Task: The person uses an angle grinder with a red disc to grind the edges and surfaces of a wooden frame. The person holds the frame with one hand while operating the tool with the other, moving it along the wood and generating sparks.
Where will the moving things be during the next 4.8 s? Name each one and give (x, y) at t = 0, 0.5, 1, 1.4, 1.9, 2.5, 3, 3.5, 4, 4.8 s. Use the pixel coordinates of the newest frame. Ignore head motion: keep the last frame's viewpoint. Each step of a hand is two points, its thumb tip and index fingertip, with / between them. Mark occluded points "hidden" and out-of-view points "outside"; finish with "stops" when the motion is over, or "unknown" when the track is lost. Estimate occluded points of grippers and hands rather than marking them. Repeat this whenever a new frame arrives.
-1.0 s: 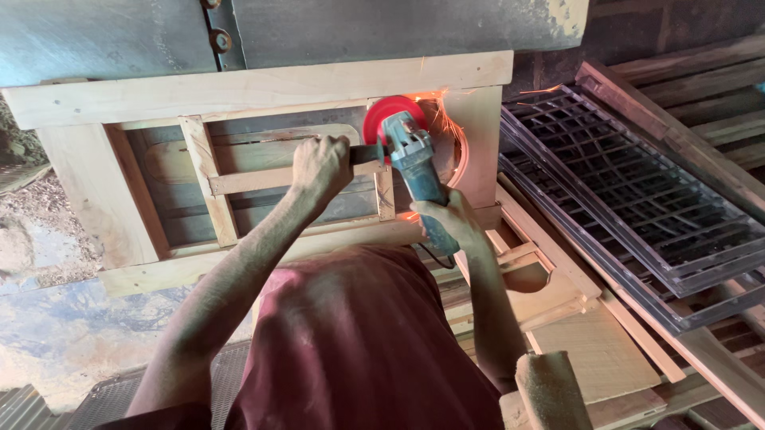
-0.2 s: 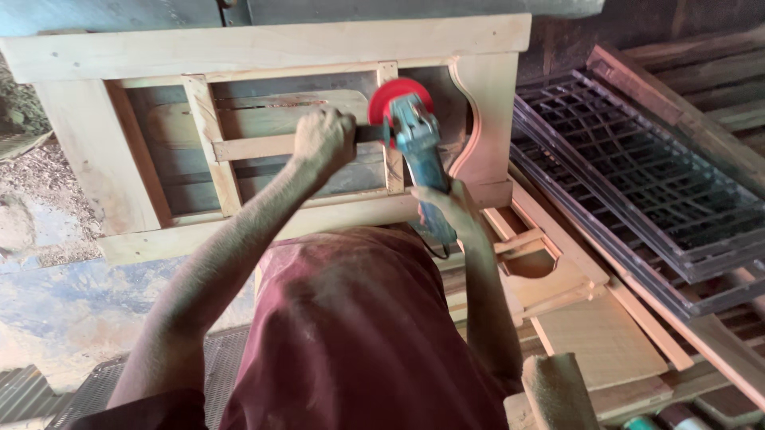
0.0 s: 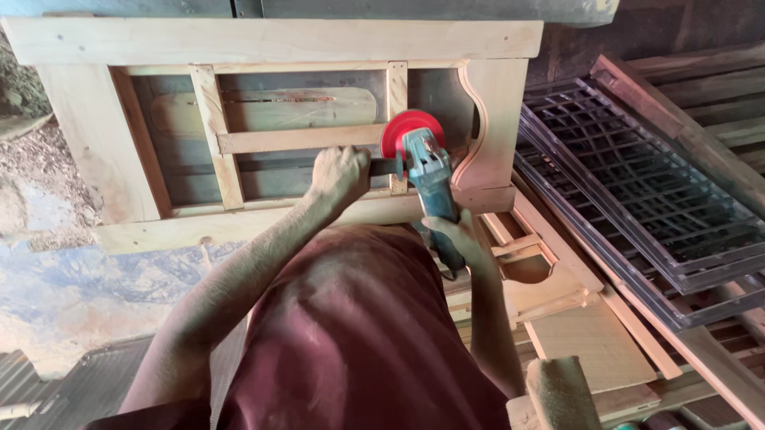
angle grinder with red disc: (428, 173) (425, 182) (429, 170) (428, 193) (432, 197) (425, 154) (393, 171) (281, 168) (416, 160) (411, 162)
left hand: (362, 163)/(360, 162) (357, 175)/(354, 177) (360, 159)/(357, 160) (364, 181)/(362, 181) (367, 184)/(365, 186) (356, 150)/(354, 150) (328, 179)/(326, 180) (228, 195)/(222, 201) (357, 173)/(355, 175) (351, 177)/(351, 183)
right hand: (424, 219)/(428, 220) (426, 229)/(431, 222) (425, 220)/(429, 218) (426, 238)/(429, 232) (424, 241)/(428, 243) (426, 207)/(429, 201) (396, 220)/(403, 217) (297, 213)/(309, 192) (419, 208)/(428, 206) (418, 213)/(427, 208)

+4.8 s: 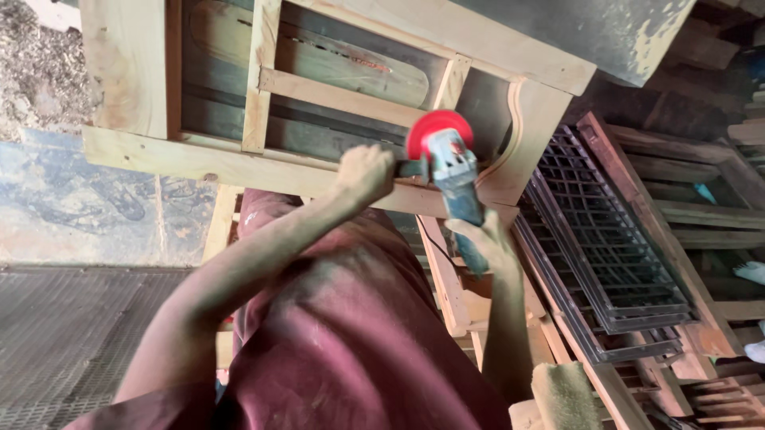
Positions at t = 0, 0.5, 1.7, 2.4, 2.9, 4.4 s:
angle grinder with red disc: (454, 173) (342, 140) (438, 152) (412, 120) (270, 176) (267, 176)
left hand: (387, 166)/(383, 170) (271, 154)/(266, 160) (360, 153)/(354, 154) (272, 205)/(266, 203) (260, 237)/(244, 233) (259, 227)/(251, 229)
right hand: (450, 223)/(453, 220) (354, 196)/(365, 186) (435, 205)/(443, 178) (427, 181)/(437, 151) (303, 208)/(305, 173) (290, 211)/(294, 177)

